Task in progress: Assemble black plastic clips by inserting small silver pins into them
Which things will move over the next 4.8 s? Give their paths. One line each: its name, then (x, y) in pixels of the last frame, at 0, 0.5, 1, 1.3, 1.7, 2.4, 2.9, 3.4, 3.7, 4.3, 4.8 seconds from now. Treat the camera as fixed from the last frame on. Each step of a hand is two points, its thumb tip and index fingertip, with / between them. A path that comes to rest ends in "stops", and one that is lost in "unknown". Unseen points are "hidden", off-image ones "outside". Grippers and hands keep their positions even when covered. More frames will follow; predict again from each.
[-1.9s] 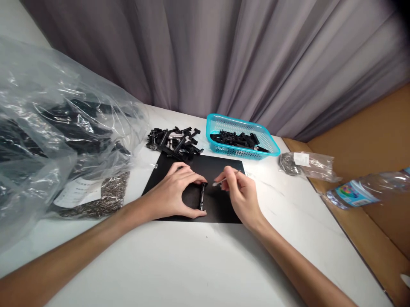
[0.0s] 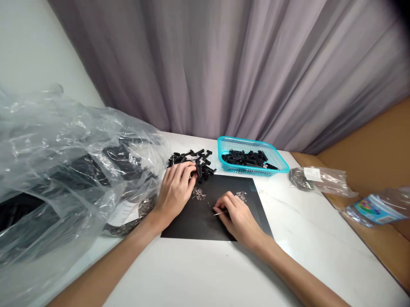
black plastic clip: hidden (197, 185) (203, 188) (208, 190) (212, 195) (217, 202) (217, 203) (219, 203) (220, 202) (221, 205) (221, 208)
thin metal tool: (220, 213) (218, 221) (227, 222) (226, 221) (230, 214) (231, 212) (236, 209) (235, 211) (235, 211) (231, 216) (233, 216)
left hand: (193, 176)/(197, 171) (205, 187)/(203, 174) (214, 202)/(205, 174) (213, 200)/(207, 173) (215, 208)/(213, 177) (217, 213)/(221, 183) (217, 213)/(221, 190) (217, 213)/(223, 187) (218, 212)/(224, 187) (219, 215)/(226, 191) (219, 214)/(228, 194)
right hand: (218, 208)/(216, 208) (219, 214)/(212, 211) (227, 213)/(220, 215) (228, 211)/(219, 213) (230, 209)/(222, 208) (232, 210)/(227, 209) (227, 209)/(226, 211) (226, 210)/(226, 212) (225, 212)/(226, 216) (229, 218)/(224, 222) (224, 219)/(227, 222)

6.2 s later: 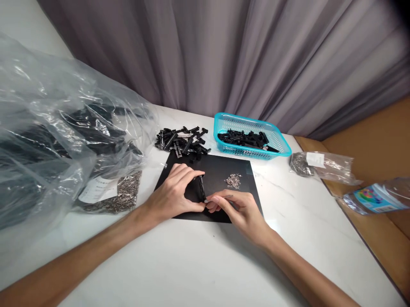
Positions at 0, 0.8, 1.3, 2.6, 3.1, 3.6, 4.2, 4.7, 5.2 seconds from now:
black plastic clip: (202, 188) (206, 187) (206, 186) (210, 191) (213, 194) stops
thin metal tool: (210, 201) (241, 176) (246, 173) (247, 173) (239, 181) (238, 183) (238, 185) hidden hidden
left hand: (204, 194)/(204, 175) (210, 198)/(208, 174) (210, 197)/(211, 174) (214, 203)/(214, 178) (217, 209)/(216, 183) (217, 209)/(216, 182) stops
right hand: (215, 199)/(207, 205) (244, 181)/(236, 175) (242, 173)/(239, 176) (243, 173)/(243, 176) (232, 181)/(226, 182) (235, 180)/(232, 182) (232, 185)/(227, 189) (230, 186)/(228, 190) (228, 184)/(224, 186)

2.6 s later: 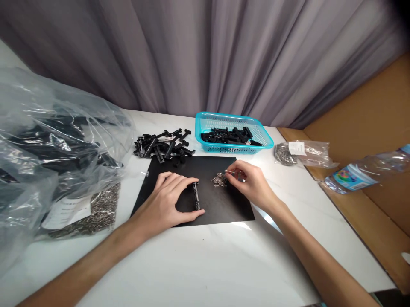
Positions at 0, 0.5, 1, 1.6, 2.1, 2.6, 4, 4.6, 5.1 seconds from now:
black plastic clip: (196, 196) (199, 199) (200, 200) (199, 200) (200, 199) (201, 200) (201, 202) stops
thin metal tool: (231, 172) (224, 182) (223, 184) (223, 186) hidden hidden hidden (208, 192) (212, 194)
left hand: (201, 208)/(199, 183) (205, 214)/(202, 187) (205, 214)/(202, 187) (204, 215)/(200, 188) (206, 216)/(201, 188) (207, 216)/(203, 189) (209, 217)/(201, 192) (206, 212)/(202, 192) (210, 217)/(203, 192)
right hand: (227, 174)/(228, 176) (217, 183)/(211, 185) (220, 182)/(217, 185) (217, 187)/(213, 192) (216, 189)/(214, 193) (212, 187)/(209, 190) (206, 189)/(202, 192) (209, 190)/(207, 198) (208, 193)/(205, 197)

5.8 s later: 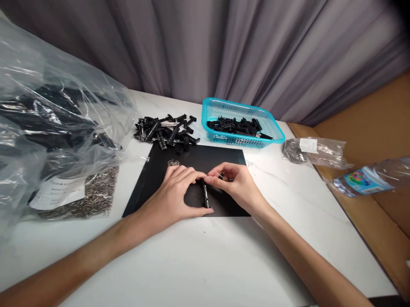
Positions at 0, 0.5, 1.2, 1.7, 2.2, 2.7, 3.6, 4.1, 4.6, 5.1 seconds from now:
black plastic clip: (206, 194) (206, 194) (206, 194) (206, 194) (199, 185) (253, 122) hidden hidden hidden hidden
black plastic clip: hidden hidden hidden hidden hidden hidden (168, 146) (175, 159) (184, 174) (191, 170)
thin metal tool: (222, 177) (219, 177) (214, 177) (211, 179) hidden hidden hidden hidden hidden (241, 181)
left hand: (212, 209)/(206, 184) (211, 211)/(205, 183) (211, 209)/(206, 182) (210, 210)/(207, 181) (198, 199)/(203, 175) (168, 158)/(171, 152) (168, 161)/(168, 157) (181, 168)/(176, 146) (195, 175)/(193, 174) (196, 172)/(195, 169)
right hand: (204, 178)/(210, 179) (210, 171)/(211, 178) (219, 168)/(214, 178) (217, 169)/(211, 183) (197, 190)/(201, 190) (250, 123)/(248, 121) (179, 143)/(178, 143) (200, 158)/(198, 162) (239, 170)/(236, 172) (235, 168)/(230, 171)

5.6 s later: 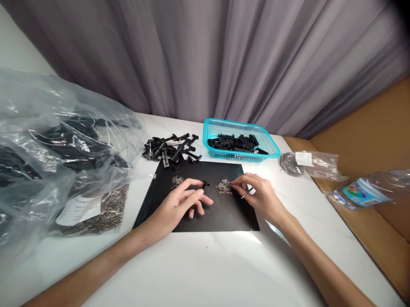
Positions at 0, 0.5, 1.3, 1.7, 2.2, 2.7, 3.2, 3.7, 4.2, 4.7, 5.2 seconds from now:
black plastic clip: (199, 188) (202, 191) (207, 204) (210, 207) (212, 207) (212, 205) (211, 204) (212, 204) (209, 205) stops
thin metal tool: (244, 196) (250, 197) (245, 201) (242, 203) (241, 207) (239, 207) (230, 207) (224, 211) (223, 209) (222, 203) (220, 197)
left hand: (202, 190)/(202, 189) (204, 193)/(199, 192) (214, 225)/(211, 191) (218, 228)/(213, 196) (218, 228)/(213, 194) (218, 225)/(214, 192) (218, 222)/(213, 190) (219, 222)/(213, 192) (215, 221)/(210, 192) (217, 224)/(212, 192) (217, 226)/(214, 192)
right hand: (236, 185)/(233, 188) (230, 189)/(230, 189) (224, 196)/(224, 196) (221, 196)/(221, 198) (221, 194)/(221, 193) (221, 192)/(220, 196) (219, 191)/(217, 193) (219, 192)/(215, 193) (215, 196)/(209, 197) (216, 191)/(214, 191) (213, 193)/(216, 197)

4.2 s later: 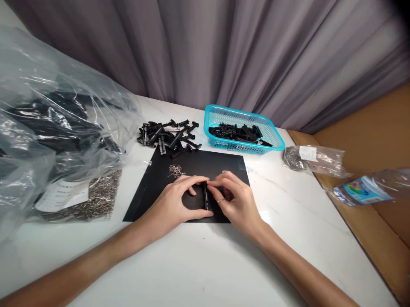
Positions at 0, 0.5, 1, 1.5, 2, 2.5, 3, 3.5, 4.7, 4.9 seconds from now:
black plastic clip: (206, 196) (208, 197) (208, 198) (208, 198) (209, 198) (208, 199) (190, 174) (162, 151) (187, 173) (191, 178)
thin metal tool: (221, 200) (220, 194) (219, 188) (217, 181) (218, 183) (215, 186) hidden hidden hidden hidden
left hand: (212, 212)/(207, 182) (214, 216)/(210, 183) (213, 217)/(212, 182) (213, 216)/(211, 182) (213, 217)/(211, 183) (213, 215)/(210, 181) (199, 189)/(192, 160) (177, 156)/(166, 142) (192, 187)/(187, 157) (194, 191)/(194, 162)
right hand: (213, 186)/(207, 188) (214, 181)/(212, 182) (211, 184)/(214, 187) (221, 174)/(220, 184) (226, 178)/(219, 185) (220, 185)/(212, 189) (231, 172)/(218, 180) (188, 183)/(182, 174) (202, 183)/(203, 184) (198, 189)/(198, 189)

